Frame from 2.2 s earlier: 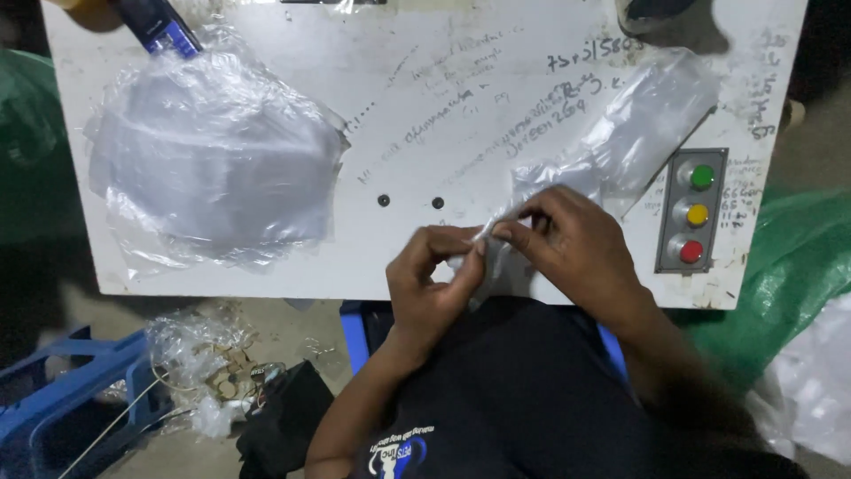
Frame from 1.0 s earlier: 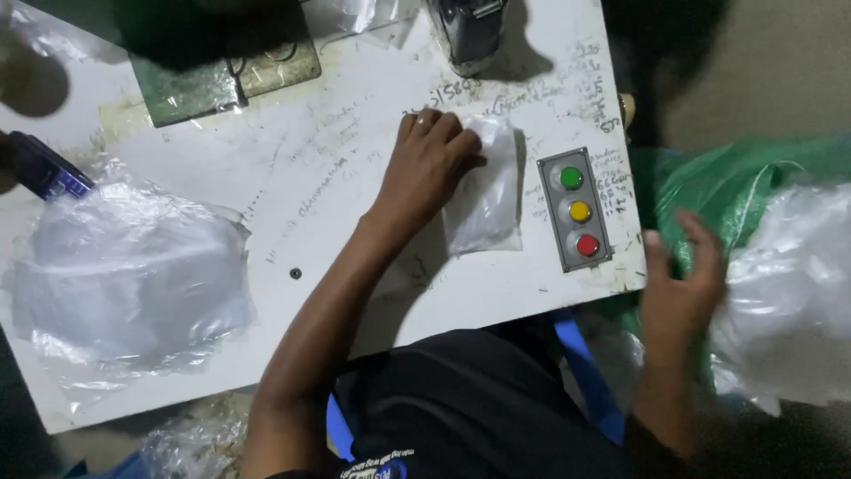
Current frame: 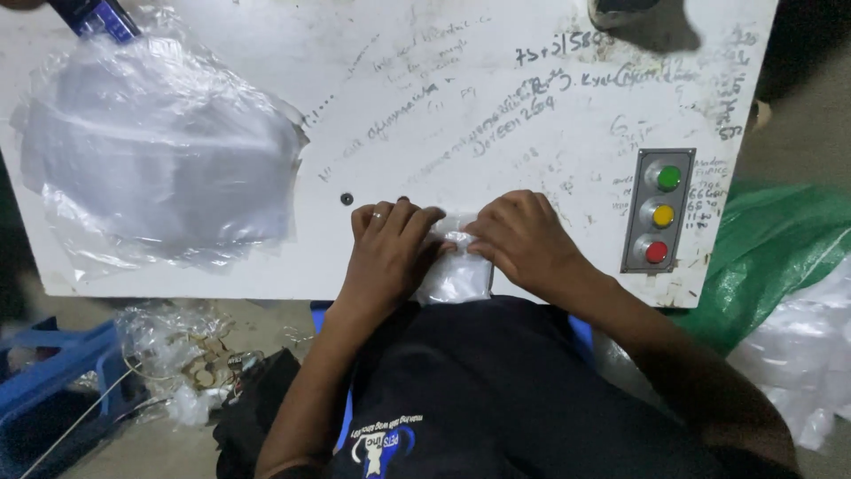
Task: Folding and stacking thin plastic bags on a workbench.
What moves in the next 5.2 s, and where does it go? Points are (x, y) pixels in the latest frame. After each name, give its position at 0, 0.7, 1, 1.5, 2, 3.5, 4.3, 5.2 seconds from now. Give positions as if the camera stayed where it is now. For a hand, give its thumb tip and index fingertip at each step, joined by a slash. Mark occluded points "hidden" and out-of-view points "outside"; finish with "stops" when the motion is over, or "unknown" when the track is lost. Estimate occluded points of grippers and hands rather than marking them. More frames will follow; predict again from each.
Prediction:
flat packet of plastic bags: (456, 263) (458, 262) (449, 256) (429, 211) (453, 189) (597, 159) stops
bundle of clear plastic bags: hidden hidden hidden hidden hidden outside (541, 242) (447, 313)
bundle of clear plastic bags: hidden hidden hidden hidden hidden outside (410, 114) (423, 170)
left hand: (445, 244)/(441, 225) (446, 233)/(432, 226) (428, 252)/(408, 251) (429, 244)/(410, 258) (483, 225)/(474, 226) outside (416, 231)/(358, 175) (448, 344)/(444, 330)
right hand: (466, 251)/(469, 230) (461, 228)/(467, 211) (554, 127)/(563, 107) outside/(696, 23) (503, 211)/(505, 231) outside (549, 300)/(575, 262) (456, 346)/(474, 304)

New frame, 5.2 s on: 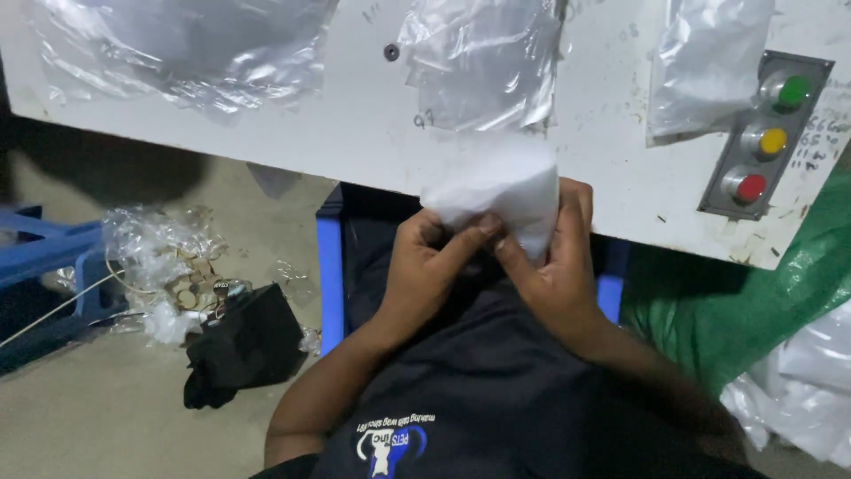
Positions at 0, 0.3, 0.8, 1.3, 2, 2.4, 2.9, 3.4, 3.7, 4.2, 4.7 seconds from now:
bundle of clear plastic bags: (492, 193) (552, 184) (595, 160) (574, 161) (550, 192) (463, 169) (450, 202) (459, 134) (534, 102) (508, 80) (502, 96)
single clear plastic bag: hidden hidden hidden (303, 13) (311, 40) (404, 175) (374, 143) (463, 146) (534, 127) (517, 124) hidden
left hand: (488, 227)/(483, 217) (487, 242)/(485, 204) outside/(266, 15) (295, 17)/(287, 31) (344, 53)/(326, 72) (412, 123)/(439, 149) (459, 164)/(449, 159) (537, 194)/(540, 181) (521, 141)/(517, 117) (490, 91)/(492, 71) (474, 35)/(465, 31)
right hand: (496, 236)/(526, 189) (519, 218)/(521, 194) (569, 186)/(588, 146) (541, 190)/(579, 149) (527, 212)/(560, 180) (468, 206)/(487, 179) (456, 223)/(449, 192) (511, 227)/(503, 201) (599, 147)/(585, 139) (569, 108)/(603, 70) (537, 33)/outside

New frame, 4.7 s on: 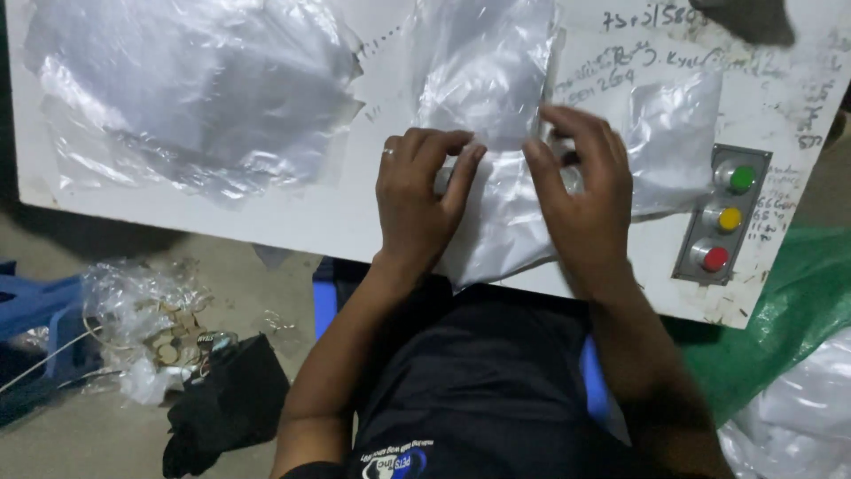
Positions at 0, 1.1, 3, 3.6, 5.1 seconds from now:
bundle of clear plastic bags: (485, 73) (571, 27) (474, 221) (674, 171) (463, 141)
left hand: (476, 147)/(467, 143) (522, 92)/(506, 61) (463, 234)/(474, 224) (490, 234)/(456, 196) (451, 133)/(380, 47)
right hand: (530, 147)/(542, 112) (575, 113)/(630, 39) (508, 301)/(520, 245) (645, 218)/(696, 201) (485, 167)/(482, 147)

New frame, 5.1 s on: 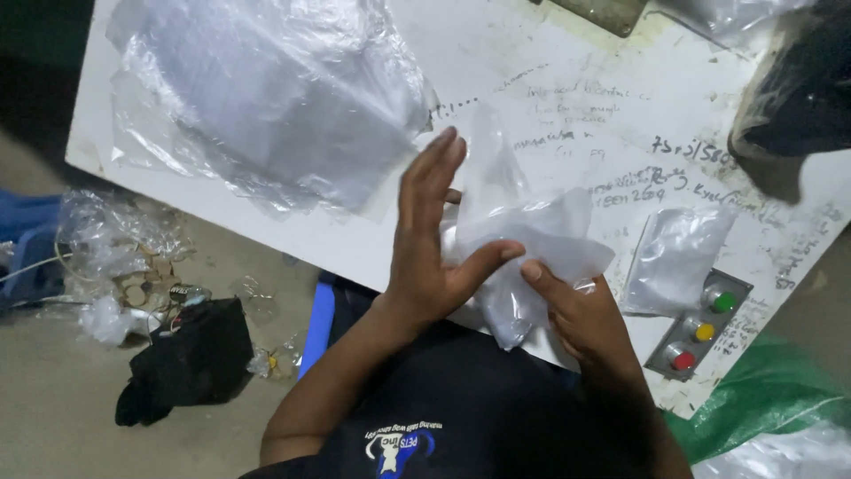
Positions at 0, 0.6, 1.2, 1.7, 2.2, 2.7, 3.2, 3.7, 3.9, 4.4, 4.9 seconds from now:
bundle of clear plastic bags: hidden (491, 269) (617, 220) stops
bundle of clear plastic bags: (521, 246) (516, 157) (516, 199) (521, 341) (483, 337) (471, 258) (571, 227) (569, 237) (505, 258) (476, 259) (471, 221)
single clear plastic bag: hidden hidden hidden hidden hidden hidden (381, 153) (382, 179) (427, 205) (457, 235) (451, 208)
left hand: (520, 251)/(480, 163) (507, 171)/(482, 176) (511, 216)/(483, 214) (478, 326)/(477, 329) (462, 359)/(452, 283) (469, 279)/(464, 256) (384, 165)/(368, 173) (397, 186)/(397, 193) (462, 227)/(449, 230) (459, 213)/(464, 223) (487, 235)/(485, 222)
right hand: (529, 264)/(527, 237) (534, 259)/(561, 230) (565, 202)/(573, 180) (547, 283)/(566, 232) (524, 336)/(488, 334) (477, 305)/(497, 259) (536, 246)/(562, 223) (548, 264)/(567, 234) (496, 283)/(514, 232) (493, 279)/(493, 257) (506, 276)/(496, 239)

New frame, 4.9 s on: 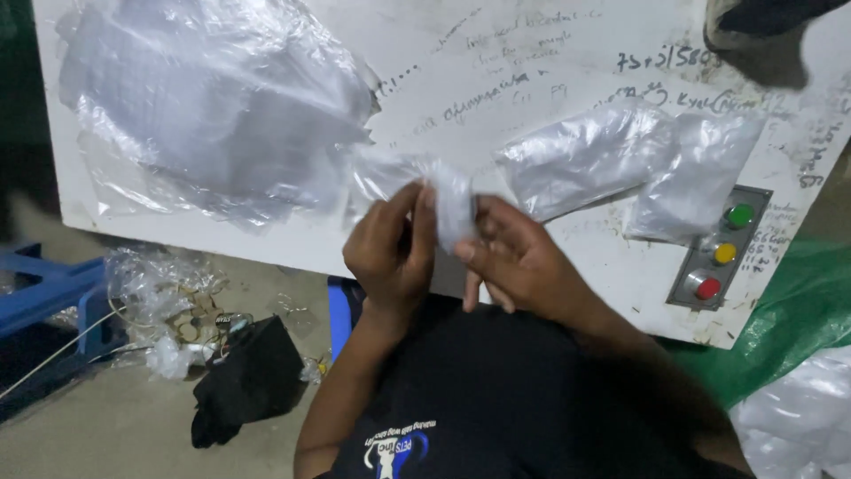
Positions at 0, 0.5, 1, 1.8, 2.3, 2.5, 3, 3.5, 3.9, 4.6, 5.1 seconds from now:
bundle of clear plastic bags: (585, 160) (585, 160) (585, 160) (585, 160) (585, 160) (585, 160) (585, 160) (585, 160) (605, 154) (510, 194) (487, 209)
bundle of clear plastic bags: (423, 197) (438, 183) (433, 198) (456, 274) (469, 281) (443, 238) (480, 220) (533, 255) outside hidden hidden
single clear plastic bag: (399, 189) (438, 183) hidden hidden hidden hidden hidden hidden hidden hidden hidden
left hand: (440, 207)/(435, 194) (455, 227)/(440, 187) (424, 187)/(417, 151) (441, 247)/(429, 237) (443, 269)/(426, 259) (434, 268)/(417, 273) (483, 254)/(477, 262) (532, 258)/(523, 256) (617, 200)/(625, 192) (513, 229)/(530, 183) (489, 199)/(489, 184)
right hand: (471, 245)/(457, 208) (481, 187)/(488, 164) (437, 252)/(432, 206) (463, 249)/(465, 228) (502, 222)/(500, 195) (738, 48)/(769, 39) (778, 54)/(783, 95) (548, 242)/(568, 240) (756, 290)/(777, 296) (541, 194)/(548, 175) (501, 268)/(495, 232)

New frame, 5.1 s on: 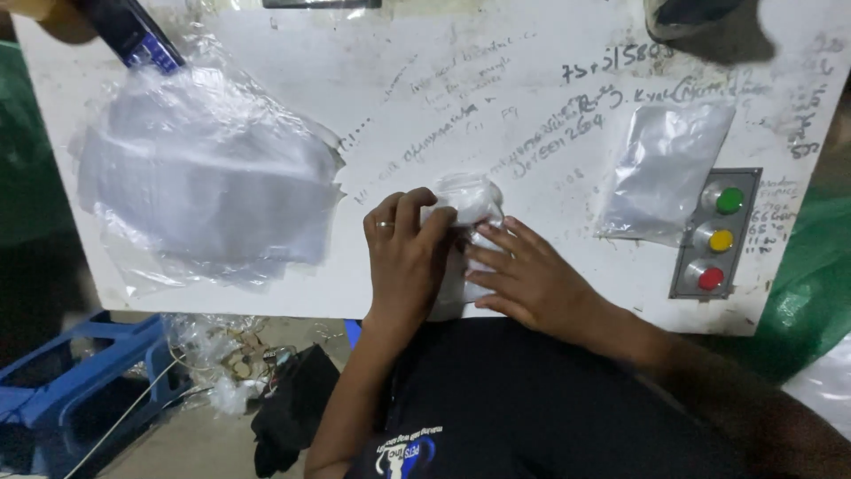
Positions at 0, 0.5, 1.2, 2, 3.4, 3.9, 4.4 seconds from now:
bundle of clear plastic bags: (463, 233) (482, 275) (573, 113) stops
bunch of translucent plastic bags: hidden hidden outside (694, 44) (494, 232) (460, 290) (522, 232)
long bunch of clear plastic bags: hidden hidden outside (435, 189) (391, 194) stops
left hand: (456, 227)/(452, 214) (471, 250)/(459, 234) outside (399, 148)/(392, 103) (444, 304)/(409, 280) (434, 286)/(431, 256) (295, 223)/(298, 229)
right hand: (475, 294)/(463, 260) (488, 249)/(490, 240) outside (690, 72)/outside (536, 274)/(535, 236) (469, 299)/(468, 264) (509, 257)/(519, 208)

